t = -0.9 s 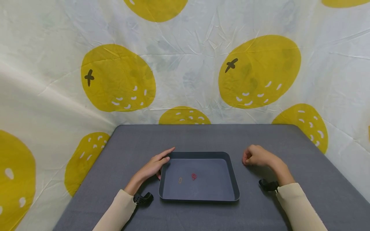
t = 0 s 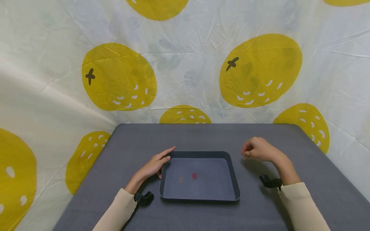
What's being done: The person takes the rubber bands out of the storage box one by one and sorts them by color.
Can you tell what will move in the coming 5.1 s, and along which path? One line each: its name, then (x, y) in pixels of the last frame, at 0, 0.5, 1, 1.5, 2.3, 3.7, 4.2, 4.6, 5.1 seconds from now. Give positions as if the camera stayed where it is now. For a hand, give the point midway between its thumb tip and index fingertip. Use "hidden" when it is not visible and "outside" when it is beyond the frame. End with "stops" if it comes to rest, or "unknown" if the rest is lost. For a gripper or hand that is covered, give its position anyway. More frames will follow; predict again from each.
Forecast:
yellow rubber band: (180, 180) (180, 180) (180, 180) (180, 180) (181, 180) (205, 158) (232, 151) (251, 150) (264, 154)
right hand: (247, 156) (217, 155) (189, 172) (182, 181) (184, 180) (209, 159) (238, 152) (257, 151) (270, 156)

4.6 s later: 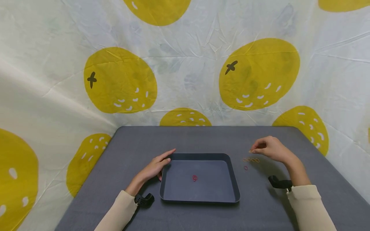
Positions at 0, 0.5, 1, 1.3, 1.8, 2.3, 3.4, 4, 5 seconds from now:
yellow rubber band: (250, 152) (263, 156) (263, 160) stops
right hand: (256, 153) (269, 158) (269, 161) (268, 161) (268, 161) (267, 160) (262, 151) (256, 150) (221, 154)

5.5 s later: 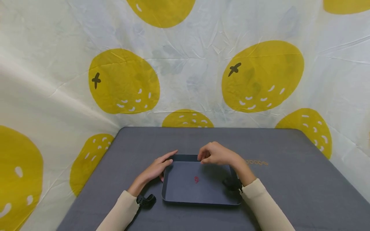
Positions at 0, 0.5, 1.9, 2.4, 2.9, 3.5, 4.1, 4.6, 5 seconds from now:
red rubber band: (196, 178) (196, 178) (196, 177) (196, 173) (199, 169) (206, 166) (228, 162) (246, 160) (255, 164)
right hand: (204, 163) (198, 176) (199, 177) (201, 173) (202, 171) (211, 166) (233, 162) (251, 161) (261, 165)

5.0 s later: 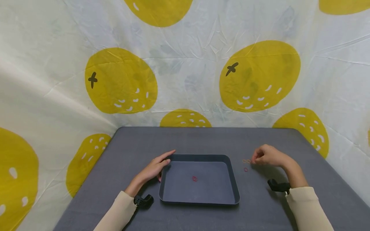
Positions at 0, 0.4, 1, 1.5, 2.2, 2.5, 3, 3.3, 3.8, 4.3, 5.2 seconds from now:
right hand: (258, 164) (259, 170) (259, 170) (258, 169) (256, 166) (254, 165) (253, 163) (250, 162) (240, 161) (230, 159) (204, 161)

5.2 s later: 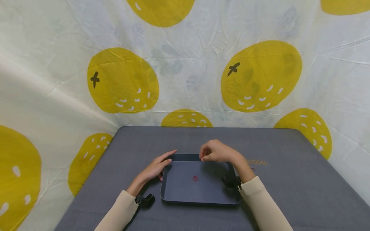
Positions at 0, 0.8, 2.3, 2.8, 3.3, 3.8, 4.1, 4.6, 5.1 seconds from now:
red rubber band: (196, 179) (196, 179) (195, 178) (196, 173) (198, 165) (208, 159) (221, 157) (247, 159) (261, 164)
right hand: (205, 161) (198, 176) (201, 177) (201, 173) (202, 166) (212, 160) (225, 158) (251, 161) (267, 167)

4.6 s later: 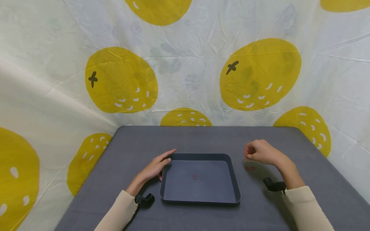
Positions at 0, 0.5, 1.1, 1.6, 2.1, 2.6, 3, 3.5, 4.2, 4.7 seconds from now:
red rubber band: (246, 157) (260, 163) (261, 167) stops
right hand: (250, 159) (267, 166) (268, 168) (267, 168) (264, 167) (258, 163) (252, 161) (242, 159) (216, 160) (200, 165)

